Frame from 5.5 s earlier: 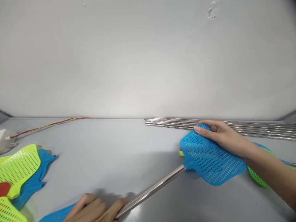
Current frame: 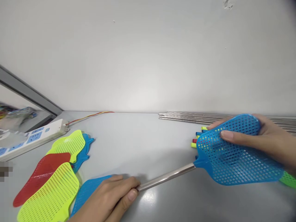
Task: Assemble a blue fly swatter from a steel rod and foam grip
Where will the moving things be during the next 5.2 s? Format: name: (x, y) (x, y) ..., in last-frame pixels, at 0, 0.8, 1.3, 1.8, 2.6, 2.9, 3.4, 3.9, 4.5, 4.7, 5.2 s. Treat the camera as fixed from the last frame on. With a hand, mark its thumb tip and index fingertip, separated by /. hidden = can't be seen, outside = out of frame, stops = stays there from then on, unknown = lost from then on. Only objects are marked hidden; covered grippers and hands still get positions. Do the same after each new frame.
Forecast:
blue fly swatter head: hidden hidden hidden outside outside outside (151, 221) outside outside outside outside
blue fly swatter head: (238, 153) (243, 159) (246, 155) (216, 195) (198, 201) stops
steel rod: hidden hidden hidden (142, 144) (207, 156) outside (231, 137) (230, 150) (265, 158) (287, 168) (234, 171)
right hand: (220, 137)/(208, 129) (224, 133)/(210, 127) (223, 125)/(210, 125) (193, 160)/(187, 154) (218, 138)/(210, 146) outside (243, 110)/(249, 115) (247, 119)/(254, 122) (277, 139)/outside unknown

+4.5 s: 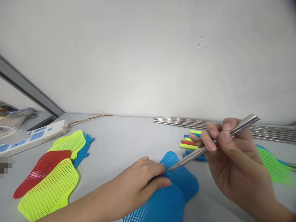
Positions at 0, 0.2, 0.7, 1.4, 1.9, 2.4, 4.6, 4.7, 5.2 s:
blue fly swatter head: (158, 204) (160, 205) (169, 213) (176, 215) (217, 219) (192, 201) hidden (90, 174) (87, 176)
blue fly swatter head: (180, 177) (180, 177) (180, 177) (175, 175) (169, 190) (104, 171) (103, 164) stops
steel rod: (214, 143) (222, 147) (202, 157) (199, 160) (222, 151) (229, 138) hidden (153, 174) (155, 179)
blue foam grip: (198, 158) (198, 158) (198, 158) (198, 158) (198, 158) (198, 158) (199, 171) (197, 171) (194, 176)
left hand: (170, 179)/(158, 189) (170, 179)/(161, 189) (174, 190)/(162, 204) (184, 188)/(166, 150) (164, 199)/(164, 158) (110, 154)/(112, 138) unknown
right hand: (220, 132)/(229, 134) (225, 135)/(237, 136) (211, 137)/(212, 139) (199, 133)/(201, 137) (220, 118)/(218, 127) (234, 109)/(244, 127) (203, 173)/(195, 170) (200, 173)/(191, 170) (197, 175)/(188, 175)

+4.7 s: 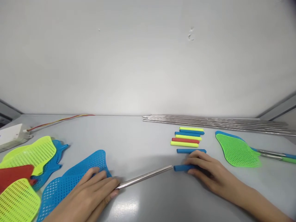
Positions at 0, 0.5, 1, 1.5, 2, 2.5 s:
blue fly swatter head: (62, 193) (56, 199) (93, 190) (87, 196) (95, 195) (93, 197)
steel rod: (144, 177) (146, 183) (155, 193) (150, 198) (158, 201) (155, 202)
blue foam grip: (188, 168) (185, 172) (179, 192) (170, 196) (172, 201) (172, 204)
left hand: (113, 199)/(119, 186) (116, 202)/(119, 197) (124, 199)/(135, 206) (128, 201)/(134, 209) (144, 204)/(145, 212) (142, 204)/(143, 214)
right hand: (191, 170)/(183, 168) (188, 173)/(179, 173) (182, 195)/(177, 203) (168, 194)/(177, 210) (170, 199)/(179, 216) (164, 195)/(174, 215)

